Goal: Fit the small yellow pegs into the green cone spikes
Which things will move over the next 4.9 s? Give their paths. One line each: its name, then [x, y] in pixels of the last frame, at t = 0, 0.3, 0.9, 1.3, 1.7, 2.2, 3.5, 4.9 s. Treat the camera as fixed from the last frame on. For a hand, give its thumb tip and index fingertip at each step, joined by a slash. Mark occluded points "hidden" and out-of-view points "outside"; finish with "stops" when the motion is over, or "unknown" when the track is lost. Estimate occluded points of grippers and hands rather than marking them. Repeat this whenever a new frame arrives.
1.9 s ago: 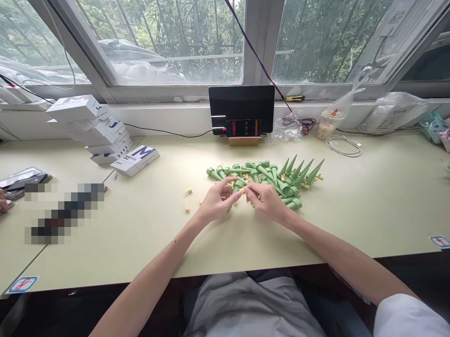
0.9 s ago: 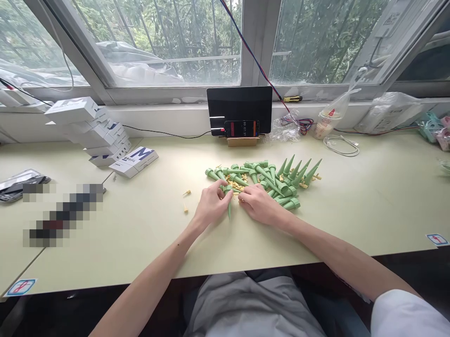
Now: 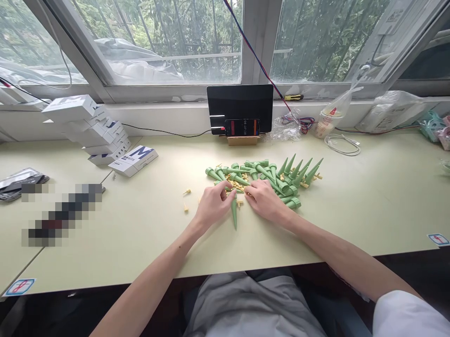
left hand: [235, 191]/[233, 194] [239, 196]/[239, 196] [239, 195]/[240, 199] [240, 193]/[239, 201] [240, 193]/[239, 200] [240, 192]/[238, 199] [237, 195]/[238, 199] [236, 190]/[234, 190]
right hand: [247, 194]/[247, 199] [245, 190]/[244, 193] [242, 193]/[240, 194] [243, 193]/[241, 194] [245, 189]/[242, 192] stops

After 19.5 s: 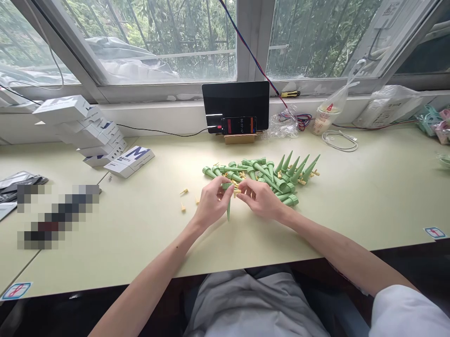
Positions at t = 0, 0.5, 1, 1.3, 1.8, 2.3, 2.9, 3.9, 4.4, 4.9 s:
left hand: [234, 186]/[233, 186] [235, 187]/[233, 187] [236, 187]/[233, 188] [236, 187]/[233, 187] [239, 189]/[233, 188] [241, 194]/[232, 184] stops

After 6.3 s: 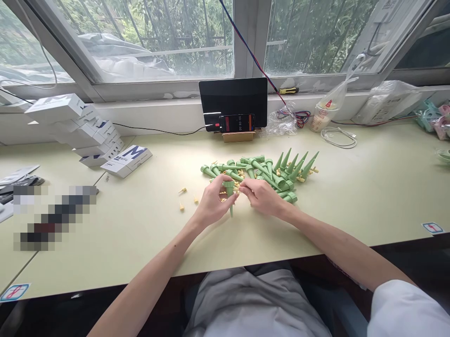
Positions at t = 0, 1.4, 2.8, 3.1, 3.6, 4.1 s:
green cone spike: [231, 197] [233, 194] [231, 189] [238, 184] [262, 162] [320, 175]
small yellow peg: [237, 188] [247, 193] [246, 194] [249, 191] hidden hidden
left hand: [240, 194]/[235, 184] [237, 197]/[240, 187] [234, 190]/[234, 186] [231, 188]/[227, 176] [235, 195]/[239, 195] [242, 200]/[244, 203]
right hand: [241, 188]/[243, 195] [237, 194]/[234, 185] [235, 192]/[231, 189] [239, 187]/[236, 184] [261, 163]/[263, 161] [317, 173]/[320, 176]

